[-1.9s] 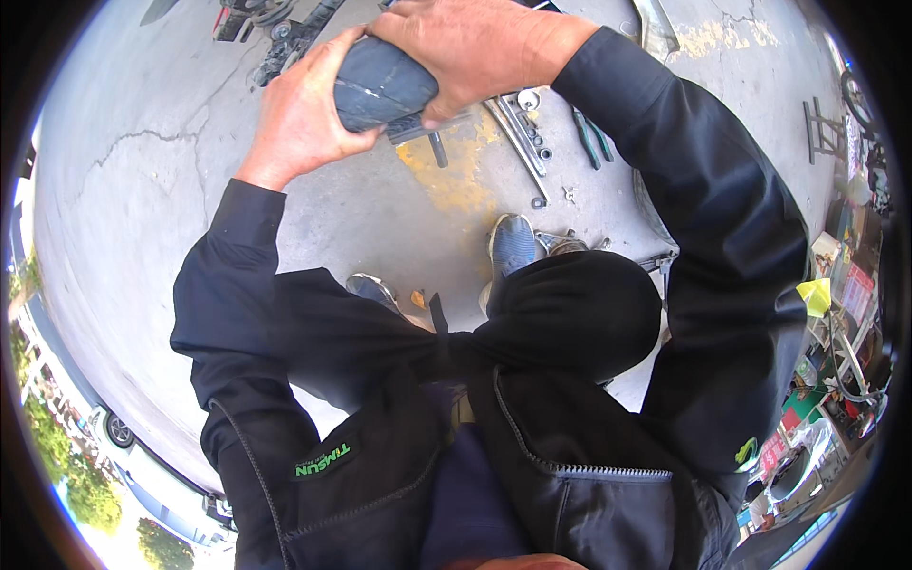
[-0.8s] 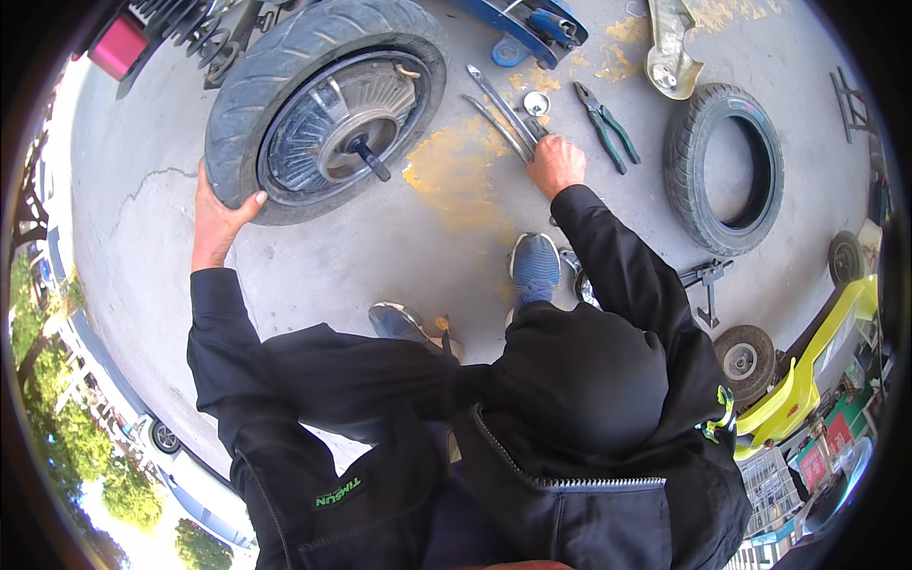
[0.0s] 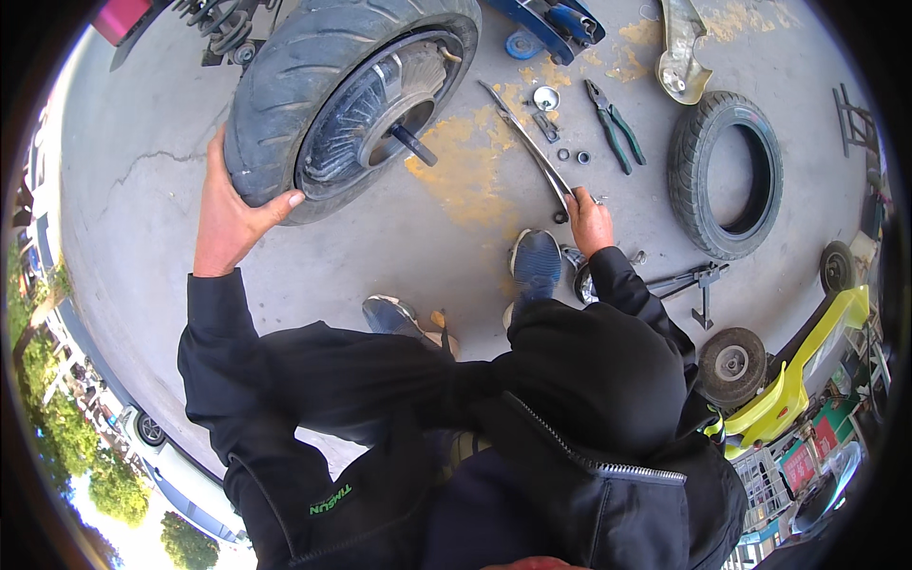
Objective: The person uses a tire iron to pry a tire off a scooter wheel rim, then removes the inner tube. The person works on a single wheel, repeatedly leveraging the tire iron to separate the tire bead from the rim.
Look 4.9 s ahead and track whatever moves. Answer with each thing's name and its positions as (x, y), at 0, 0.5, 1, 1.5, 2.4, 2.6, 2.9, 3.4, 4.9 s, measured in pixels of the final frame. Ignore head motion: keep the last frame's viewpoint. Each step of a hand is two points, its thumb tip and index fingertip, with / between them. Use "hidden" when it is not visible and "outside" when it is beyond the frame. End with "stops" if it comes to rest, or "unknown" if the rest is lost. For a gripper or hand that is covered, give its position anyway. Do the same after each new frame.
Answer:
scooter wheel with tire and hub motor: (356, 103) (363, 88) (361, 96) (363, 95) (350, 88) (349, 86) (335, 93) (339, 85) (373, 67)
flat steel tire iron: (533, 144) (605, 164) (608, 134) (502, 251) outside (356, 19) (373, 29) (224, 164) (506, 92)
left hand: (298, 188)/(239, 117) (298, 139)/(257, 81) (311, 120)/(269, 55) (294, 128)/(264, 75) (294, 126)/(263, 80) (296, 129)/(265, 79) (301, 128)/(262, 80) (301, 130)/(260, 78) (323, 150)/(261, 102)
right hand: (565, 196)/(571, 196) (583, 207)/(596, 222) (601, 103)/(574, 91) (542, 188)/(504, 157) (550, 0)/outside outside (416, 46)/(360, 22) (458, 106)/(506, 105) (516, 133)/(540, 134)

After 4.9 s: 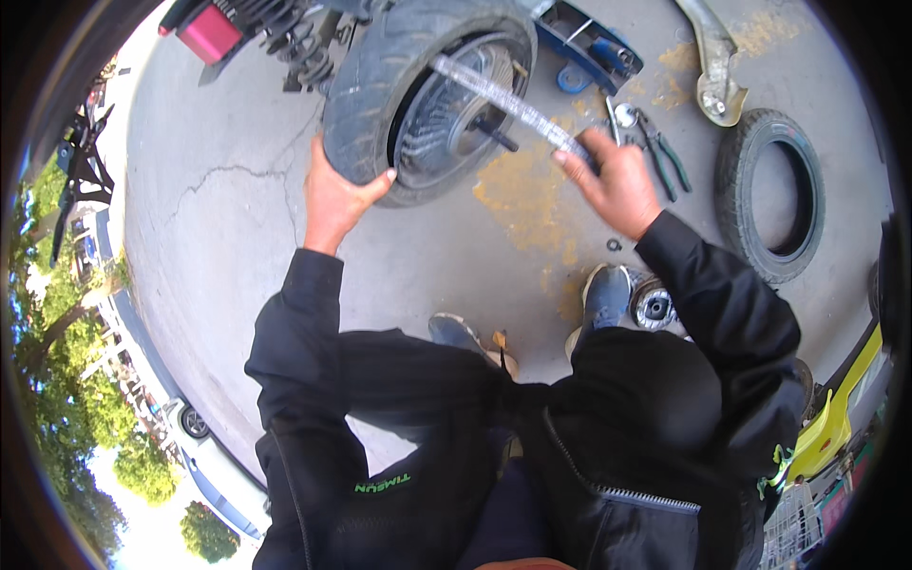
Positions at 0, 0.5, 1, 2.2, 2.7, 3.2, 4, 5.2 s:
scooter wheel with tire and hub motor: (432, 100) (429, 91) (414, 91) (407, 99) (413, 105) (408, 103) (410, 99) (417, 99)
flat steel tire iron: (520, 111) (550, 75) (481, 65) (398, 158) (405, 156) (397, 141) stops
round steel tire lever bar: (613, 120) (613, 120) (613, 120) (613, 120) (613, 120) (622, 110) (655, 163) (601, 11)
left hand: (389, 172)/(333, 126) (390, 158)/(331, 119) (367, 163)/(324, 137) (331, 164)/(299, 158) (343, 166)/(311, 162) (331, 166)/(299, 162) (321, 161)/(295, 146) (327, 56)/(311, 60)
right hand: (557, 157)/(580, 159) (584, 103)/(607, 110) (545, 156)/(528, 187) (441, 174)/(417, 187) (439, 171)/(414, 182) (570, 167)/(571, 165) (681, 231)/(686, 240) (673, 90)/(677, 80)

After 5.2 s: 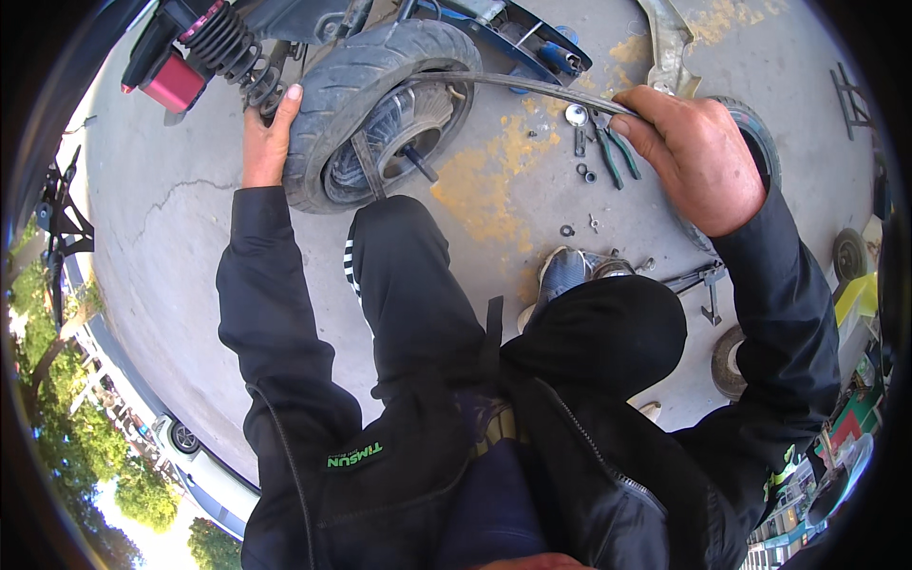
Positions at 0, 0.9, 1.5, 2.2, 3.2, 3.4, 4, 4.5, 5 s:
round steel tire lever bar: (542, 88) (479, 144) (439, 130) (527, 93) (500, 107) (476, 139) (461, 112) (561, 101) (546, 85)
left hand: (294, 87)/(277, 86) (293, 95)/(276, 89) (276, 104)/(263, 99) (279, 93)/(267, 92) (273, 111)/(262, 102) (278, 105)/(272, 100) (261, 107)/(260, 99) stops
right hand: (618, 123)/(624, 110) (522, 210)/(537, 220) (467, 155)/(481, 151) (583, 132)/(595, 134) (541, 147)/(546, 143) (503, 198)/(507, 202) (489, 139)/(499, 136) (597, 145)/(601, 139) (585, 109)/(586, 104)

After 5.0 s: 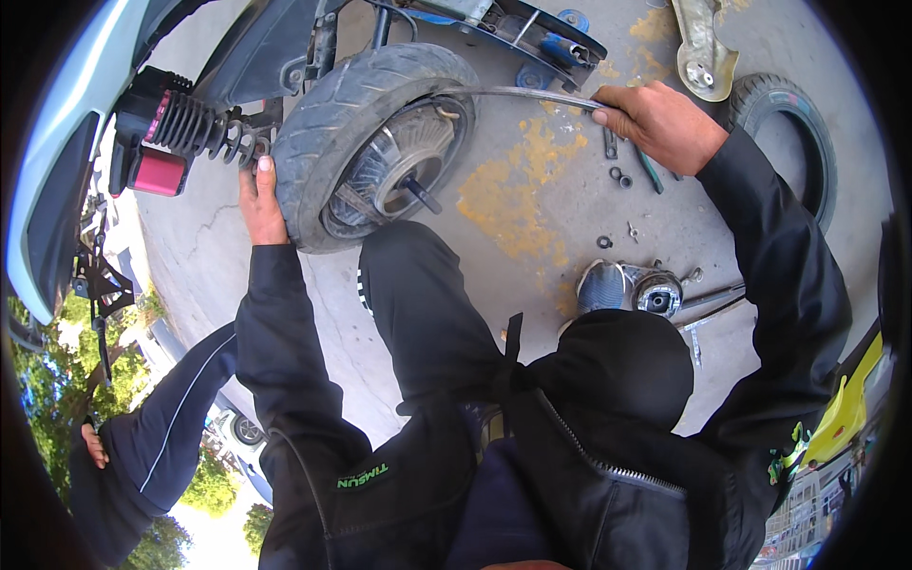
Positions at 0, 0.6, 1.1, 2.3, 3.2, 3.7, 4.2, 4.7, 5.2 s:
scooter wheel with tire and hub motor: (376, 145) (374, 145) (375, 147) (374, 154) (391, 151) (407, 131) (393, 143) (377, 145) (394, 135)
round steel tire lever bar: (534, 94) (509, 132) (451, 156) (564, 120) (490, 158) (360, 128) (418, 106) (479, 143) (430, 151)
left hand: (262, 157)/(261, 146) (261, 163)/(261, 150) (255, 167)/(254, 152) (365, 226)/(298, 198) (380, 175)/(296, 141) (378, 157)/(300, 128) (365, 171)/(291, 140) (363, 175)/(291, 148) (373, 163)/(290, 145)
right hand: (596, 113)/(600, 103) (550, 169)/(562, 180) (441, 194)/(451, 195) (609, 189)/(615, 176) (598, 200)/(573, 153) (446, 115)/(405, 78) (492, 107)/(435, 75) (540, 176)/(529, 135) (434, 199)/(445, 200)

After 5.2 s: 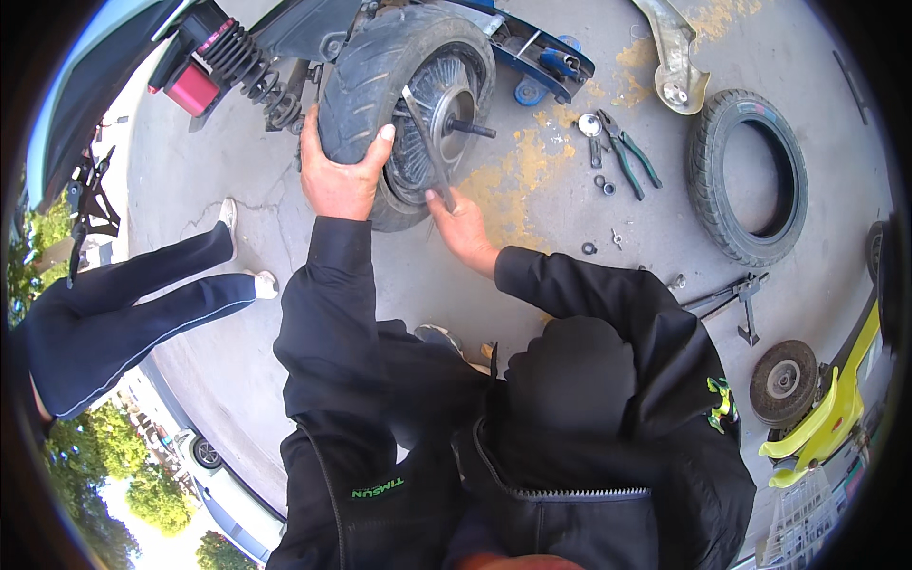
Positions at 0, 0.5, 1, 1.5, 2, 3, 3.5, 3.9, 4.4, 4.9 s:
scooter wheel with tire and hub motor: (408, 111) (407, 120) (406, 128) (393, 135) (401, 134) (414, 120) (408, 123) (403, 122) (412, 123) (404, 119)
round steel tire lever bar: (430, 150) (454, 159) (545, 171) (565, 178) (505, 117) (471, 117) (413, 155) (435, 208) (502, 125) (447, 75)
left hand: (385, 131)/(312, 108) (394, 126)/(317, 101) (394, 141)/(307, 101) (384, 193)/(307, 144) (376, 145)/(306, 97) (380, 141)/(315, 95) (397, 166)/(305, 120) (390, 172)/(310, 127) (400, 142)/(329, 91) (392, 130)/(326, 86)
right hand: (429, 192)/(438, 200) (467, 214)/(478, 233) (523, 220)/(517, 241) (578, 232)/(580, 227) (581, 153)/(555, 115) (501, 157)/(501, 131) (417, 217)/(421, 235) (454, 229)/(457, 262) (590, 176)/(576, 132) (524, 75)/(511, 59)

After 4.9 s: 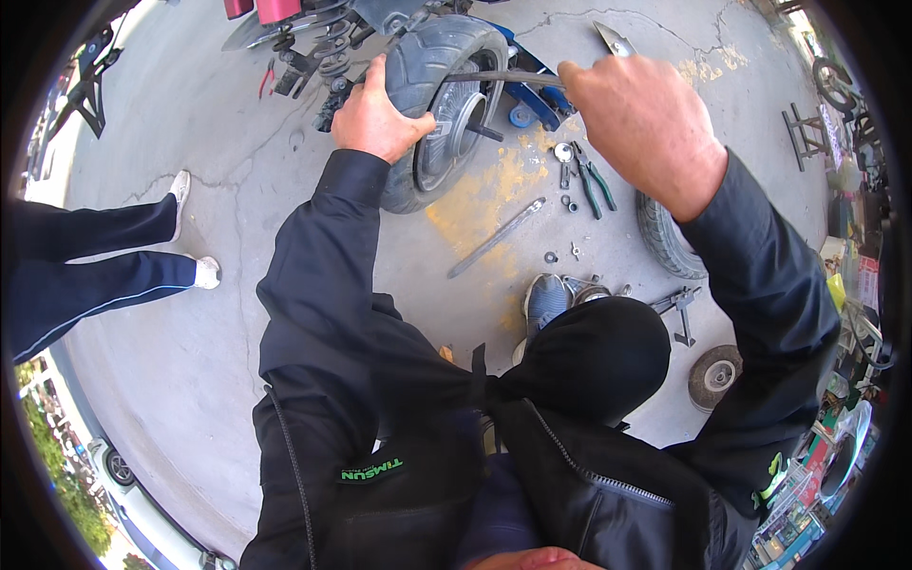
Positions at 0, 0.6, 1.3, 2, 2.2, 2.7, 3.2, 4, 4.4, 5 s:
round steel tire lever bar: (534, 78) (447, 136) (463, 179) (542, 125) (538, 122) (500, 101) (462, 133) (493, 186) (539, 194) (538, 122)
left hand: (426, 115)/(378, 56) (439, 113)/(378, 57) (420, 160)/(358, 95) (423, 126)/(375, 62) (425, 125)/(380, 60) (414, 122)/(371, 58) (438, 121)/(381, 56) (417, 167)/(358, 103) (408, 137)/(368, 66) (406, 131)/(364, 68)
right hand: (592, 97)/(584, 84) (456, 187)/(468, 164) (450, 216)/(444, 237) (610, 164)/(581, 123) (613, 154)/(582, 109) (562, 125)/(525, 81) (470, 182)/(487, 153) (491, 235)/(480, 253) (581, 241)/(578, 223) (609, 154)/(582, 117)

